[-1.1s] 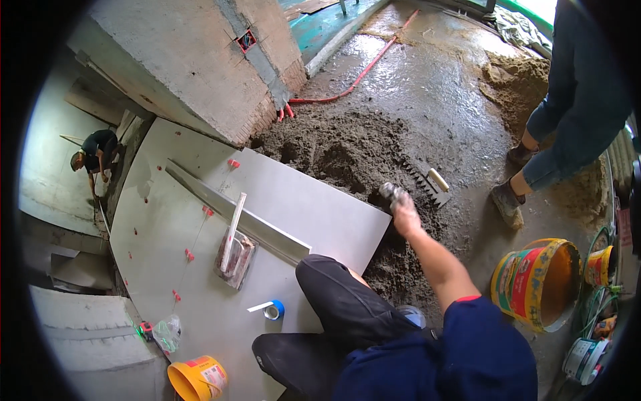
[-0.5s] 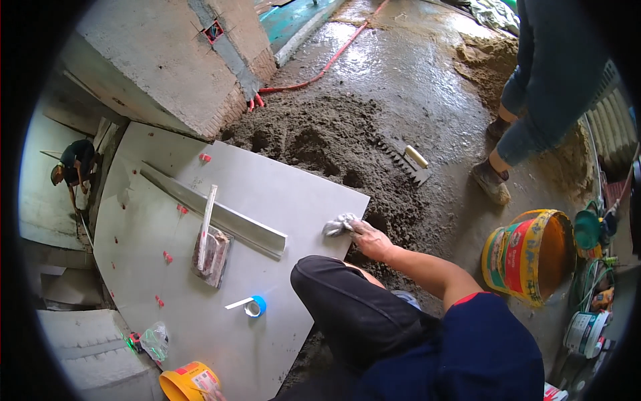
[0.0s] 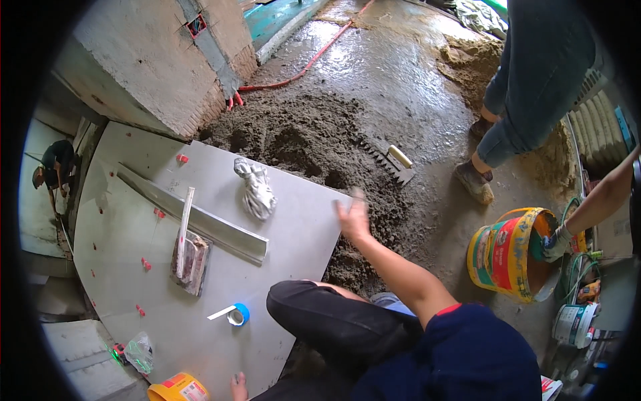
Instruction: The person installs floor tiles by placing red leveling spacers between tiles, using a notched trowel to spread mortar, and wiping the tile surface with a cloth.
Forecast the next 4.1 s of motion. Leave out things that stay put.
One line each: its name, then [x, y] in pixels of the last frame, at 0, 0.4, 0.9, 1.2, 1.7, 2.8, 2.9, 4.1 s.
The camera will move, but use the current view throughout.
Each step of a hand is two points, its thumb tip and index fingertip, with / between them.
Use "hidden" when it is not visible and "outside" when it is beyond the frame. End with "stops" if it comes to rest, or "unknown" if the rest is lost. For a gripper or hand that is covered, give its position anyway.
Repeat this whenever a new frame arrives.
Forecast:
grey-white cloth: [256, 189] [256, 189] [256, 189] [256, 189] [292, 185] [245, 400] outside outside
left hand: [251, 373]/[230, 368] [274, 365]/[241, 363] [278, 362]/[245, 359] [280, 359]/[244, 359] [275, 354]/[240, 358] [240, 396]/[230, 393] outside/[229, 400] outside
right hand: [330, 202]/[352, 187] [349, 204]/[369, 199] [342, 202]/[356, 188] [310, 202]/[311, 174] [291, 197]/[286, 181] [245, 360]/[230, 355] [242, 364]/[226, 359] [239, 383]/[222, 377]

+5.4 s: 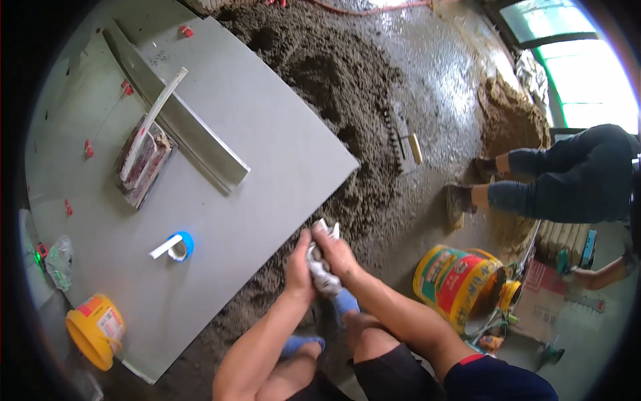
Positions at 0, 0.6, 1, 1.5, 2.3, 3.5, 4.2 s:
grey-white cloth: [322, 265] [393, 314] outside outside outside [524, 369] outside
left hand: [302, 230]/[320, 238] [397, 276]/[386, 271] [402, 351]/[434, 333] [337, 397]/[362, 375] unknown
right hand: [317, 225]/[310, 249] [391, 322]/[395, 286] [509, 323]/[456, 323] unknown

